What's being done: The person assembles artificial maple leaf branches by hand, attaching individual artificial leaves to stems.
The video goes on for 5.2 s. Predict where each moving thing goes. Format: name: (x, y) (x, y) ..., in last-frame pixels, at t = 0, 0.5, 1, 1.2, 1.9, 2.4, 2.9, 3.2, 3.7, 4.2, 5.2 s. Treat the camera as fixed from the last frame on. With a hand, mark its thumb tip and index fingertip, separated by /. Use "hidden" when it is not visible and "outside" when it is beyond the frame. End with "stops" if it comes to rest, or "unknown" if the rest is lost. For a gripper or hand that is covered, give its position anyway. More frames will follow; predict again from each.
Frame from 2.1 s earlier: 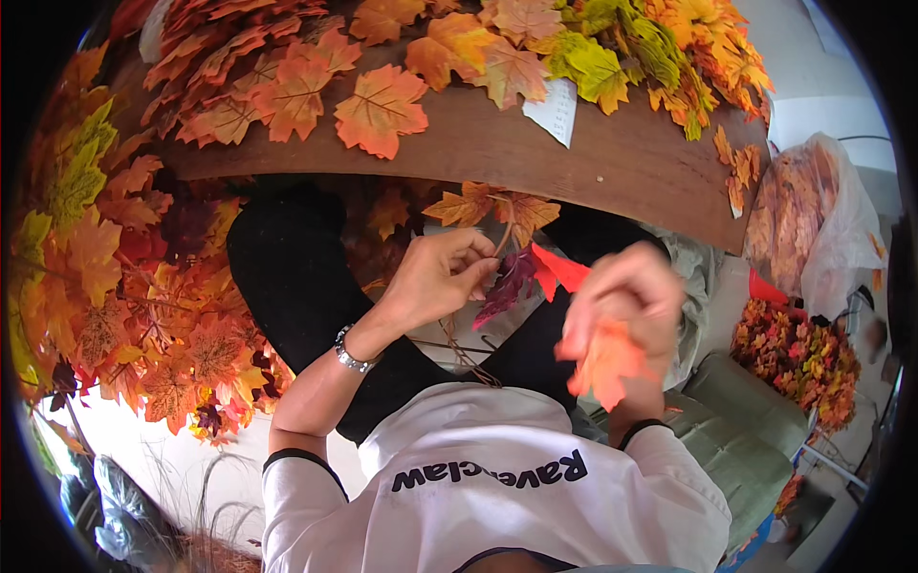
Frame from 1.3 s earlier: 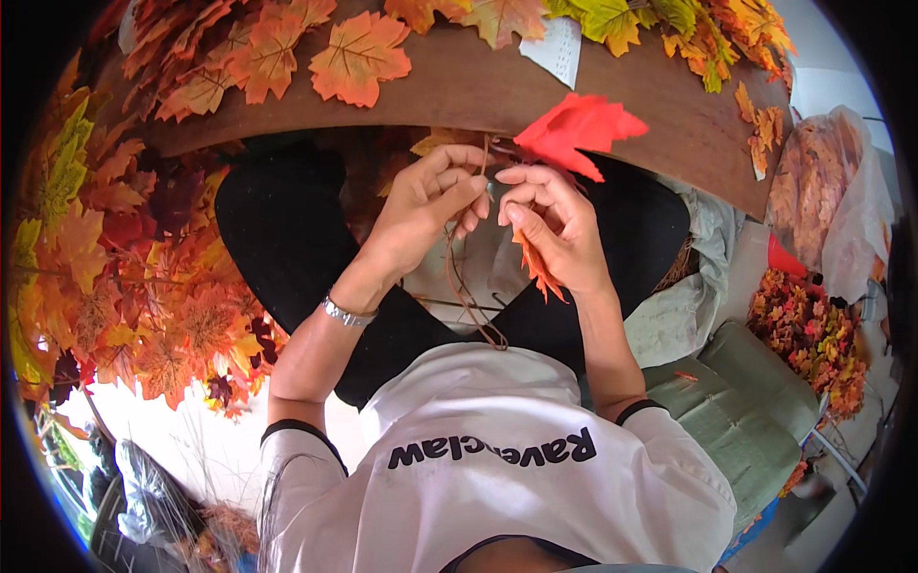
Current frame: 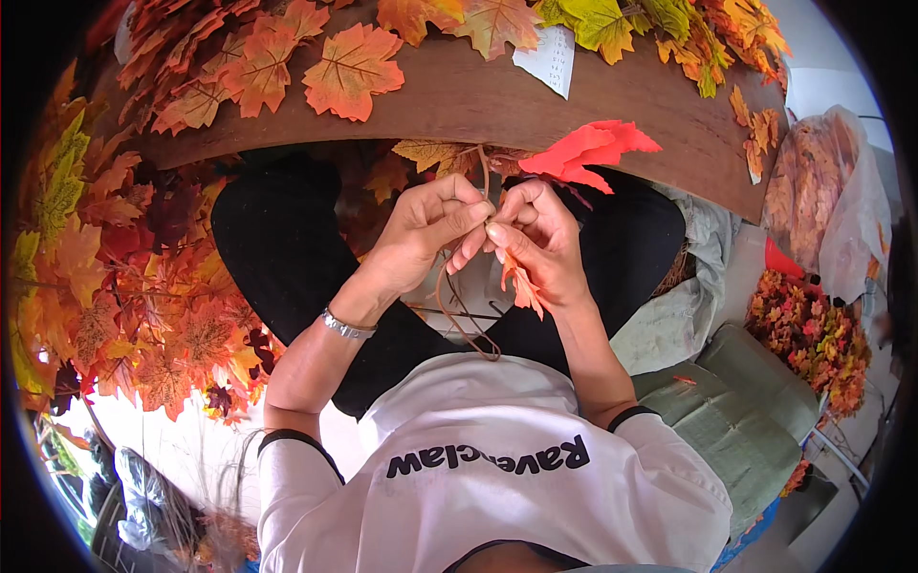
brown branch stem with maple leaves: (486, 195) (492, 194) (489, 188) (486, 187) (486, 186) (486, 185) (506, 204) (518, 239) (534, 249) (502, 215) (492, 205)
salmon-orange maple leaf pair: (521, 281) (517, 278) (514, 276) (512, 272) (511, 271) (511, 267) (536, 253) (540, 292) (518, 306) (515, 246) (498, 194)
orange-yellow maple leaf pair: (419, 14) (419, 14) (419, 14) (419, 14) (419, 14) (419, 14) (419, 14) (419, 14) (419, 14) (588, 277) (509, 294)
left hand: (483, 203)/(481, 216) (481, 199)/(482, 212) (474, 191)/(485, 205) (472, 192)/(483, 206) (474, 193)/(484, 202) (477, 194)/(486, 202) (494, 223)/(505, 240) (506, 266)/(518, 282) (514, 287)/(530, 291) (502, 226)/(507, 228) (494, 214)/(497, 217)
right hand: (493, 228)/(507, 214) (493, 217)/(512, 204) (493, 217)/(512, 203) (489, 214)/(507, 198) (503, 209)/(518, 193) (501, 206)/(515, 191) (524, 192)/(535, 181) (658, 61)/(646, 51) outside (636, 250)/(643, 242) (509, 245)/(512, 239)

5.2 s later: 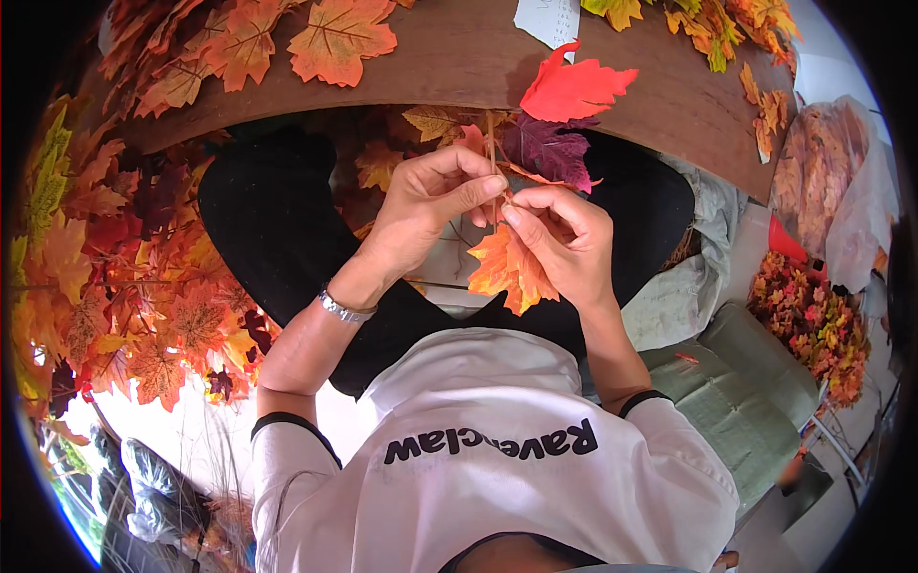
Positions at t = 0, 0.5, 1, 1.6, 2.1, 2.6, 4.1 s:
brown branch stem with maple leaves: (493, 172) (497, 172) (493, 172) (497, 175) (495, 175) (495, 172) (517, 192)
salmon-orange maple leaf pair: (499, 160) (503, 162) (503, 163) (506, 167) (505, 167) (504, 167) (513, 179)
orange-yellow maple leaf pair: (512, 266) (510, 267) (513, 273) (518, 274) (516, 275) (511, 269) (549, 265)
left hand: (496, 181)/(499, 185) (500, 188)/(502, 188) (499, 187)/(498, 188) (501, 191)/(501, 192) (500, 192)/(500, 193) (501, 188)/(498, 190) (505, 213)/(515, 216)

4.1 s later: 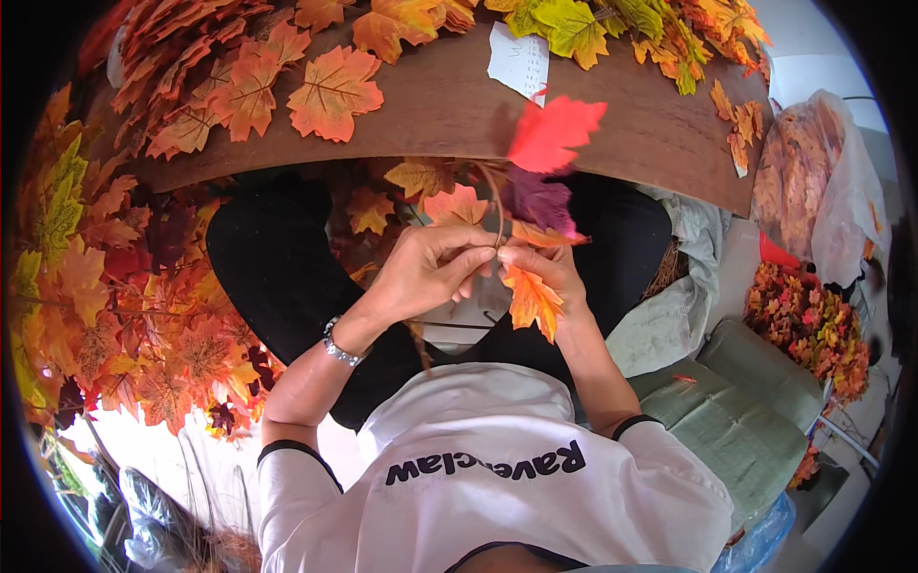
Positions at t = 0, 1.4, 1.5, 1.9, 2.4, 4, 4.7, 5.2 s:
brown branch stem with maple leaves: (499, 232) (507, 260) (508, 264) (506, 260) (487, 268) (479, 263) (475, 250) (480, 257)
salmon-orange maple leaf pair: (495, 221) (498, 214) (500, 214) (507, 212) (494, 194) hidden hidden hidden
orange-yellow maple leaf pair: (532, 298) (561, 278) (566, 271) (572, 271) (511, 257) (493, 189) (485, 184) (499, 184)
yellow-green maple leaf pair: hidden hidden hidden hidden hidden (568, 276) (510, 312) (509, 316)
left hand: (488, 252)/(498, 254) (496, 296)/(499, 300) (494, 302)/(493, 301) (482, 307)/(479, 303) (481, 284)/(484, 286) (480, 243)/(488, 237) (479, 237)/(479, 212) (482, 246)/(486, 213)
right hand: (507, 250)/(507, 242) (548, 222)/(538, 221) (544, 215)/(543, 224) (560, 212)/(553, 223) (501, 228)/(486, 239) (564, 212)/(575, 198) (497, 261)/(507, 245) (497, 263)/(514, 258)

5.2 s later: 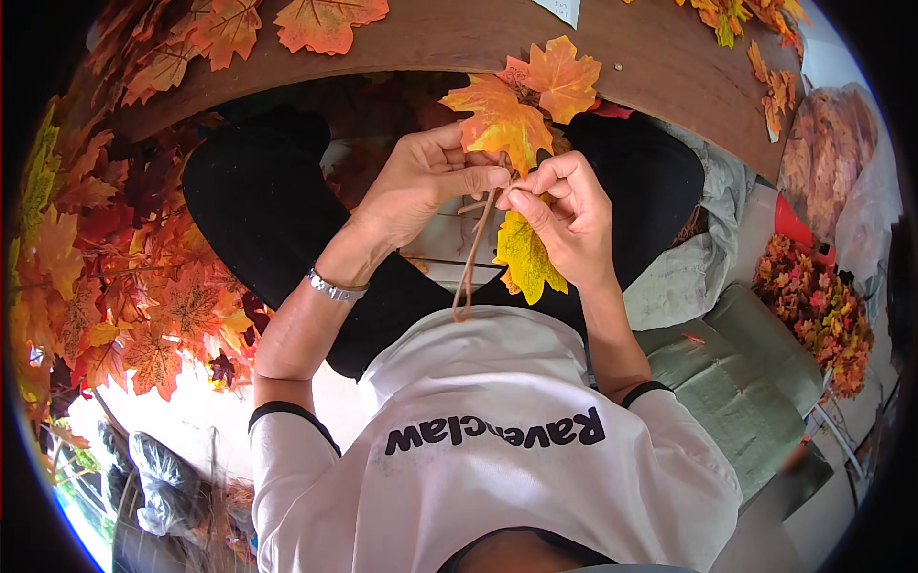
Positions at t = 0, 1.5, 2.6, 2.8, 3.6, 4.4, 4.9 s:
brown branch stem with maple leaves: (498, 186) (490, 188) (505, 174) (501, 167) (510, 173) (487, 143) (480, 149)
orange-yellow maple leaf pair: (522, 106) (532, 101) (520, 99) (516, 97) (509, 124) (485, 90) (496, 99)
yellow-green maple leaf pair: (529, 256) (521, 249) (541, 206) (540, 182) (553, 173) (523, 137) (536, 135)
bright yellow leaf pair with orange tips: hidden hidden hidden hidden hidden (563, 253) (519, 221)
left hand: (502, 174)/(506, 138) (499, 171)/(505, 162) (507, 201)/(505, 200) (507, 195)/(500, 196) (521, 192)/(513, 198) (488, 161)/(494, 137) (478, 159)/(479, 145)
right hand: (518, 195)/(537, 190) (510, 184)/(534, 174) (594, 107)/(597, 105) (737, 3)/(726, 6) unknown

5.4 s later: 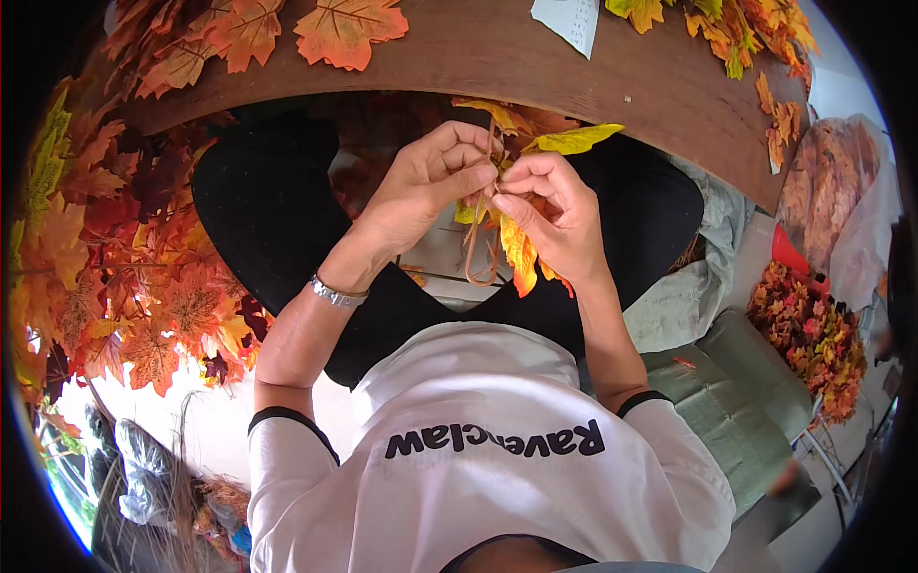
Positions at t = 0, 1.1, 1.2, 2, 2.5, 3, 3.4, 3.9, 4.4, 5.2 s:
brown branch stem with maple leaves: (489, 169) (495, 178) (497, 178) (502, 180) (509, 179) (517, 168) (504, 172) (516, 170) (514, 182) (485, 148)
yellow-green maple leaf pair: (552, 148) (567, 159) (566, 159) (575, 167) (587, 177) (561, 120) (545, 105) (537, 105) (513, 122) (498, 80)
bright yellow leaf pair with orange tips: (524, 254) (521, 265) (521, 265) (528, 270) (518, 261) (536, 231) (507, 241) (518, 237) (508, 256) (486, 220)
coral-red maple leaf pair: (245, 29) (245, 29) (245, 29) (245, 29) (245, 29) (245, 29) (245, 29) (245, 29) (245, 29) (551, 222)
left hand: (491, 169)/(494, 150) (494, 174)/(497, 177) (494, 175)/(497, 178) (496, 178)/(501, 182) (508, 198)/(505, 190) (506, 186)/(524, 208) (505, 200)/(520, 203) (519, 202)/(533, 201) (527, 222)/(526, 227) (493, 164)/(502, 165)
right hand: (500, 199)/(512, 176) (505, 210)/(523, 188) (504, 210)/(522, 188) (512, 207)/(519, 181) (511, 200)/(522, 175) (532, 158)/(552, 145) (540, 137)/(539, 126) outside outside (645, 187)/(657, 189)

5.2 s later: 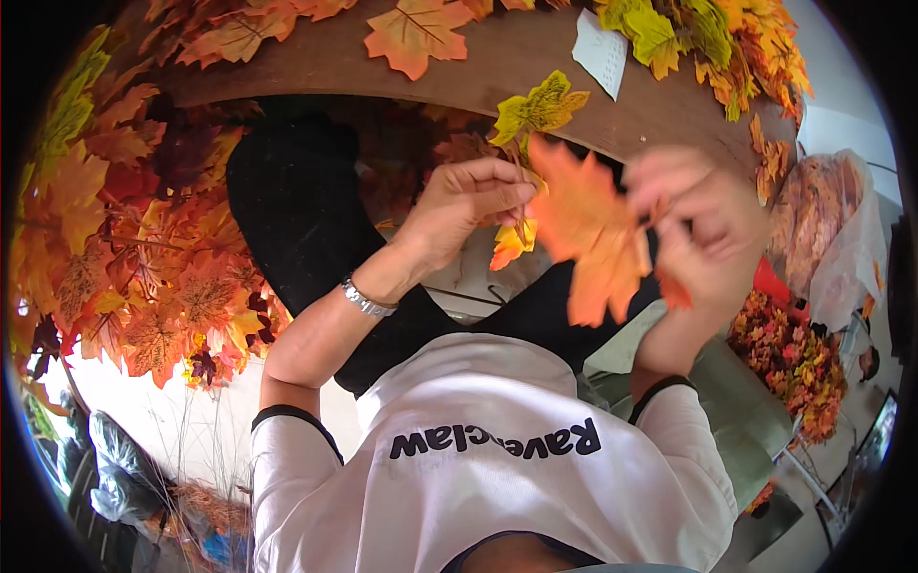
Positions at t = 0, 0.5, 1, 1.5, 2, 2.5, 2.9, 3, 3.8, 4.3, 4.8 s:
brown branch stem with maple leaves: (519, 172) (522, 178) (485, 147) (493, 146) (507, 165) (513, 179) (515, 187) (515, 184) (517, 188) (518, 191) (517, 180)
yellow-green maple leaf pair: (536, 112) (532, 122) (494, 120) (503, 130) (540, 135) (544, 142) (550, 148) (549, 146) (553, 149) (554, 154) (551, 147)
bright yellow leaf pair with orange tips: (515, 236) (537, 199) (493, 174) (507, 189) (525, 192) (531, 189) (533, 191) (532, 189) (532, 192) (532, 193) hidden
coral-red maple leaf pair: (602, 236) (530, 260) (496, 378) (469, 406) (529, 273) (528, 264) (527, 269) (526, 272) (524, 277) (529, 279) (531, 275)
left hand: (525, 187)/(532, 188) (531, 194)/(532, 197) (470, 128)/(484, 146) (492, 148)/(493, 158) (511, 171)/(510, 179) (519, 191)/(516, 195) (524, 199)/(524, 203) (521, 196)/(521, 201) (526, 202)/(523, 205) (524, 206)/(515, 214) (523, 181)/(529, 192)
right hand: (663, 214)/(672, 216) (568, 241)/(578, 233) (512, 378)/(511, 374) (509, 437)/(500, 435) (537, 219)/(537, 206) (537, 216)/(553, 196) (539, 216)/(558, 196) (543, 215)/(558, 194) (542, 223)/(553, 202) (538, 221)/(551, 201) (540, 211)/(550, 193)

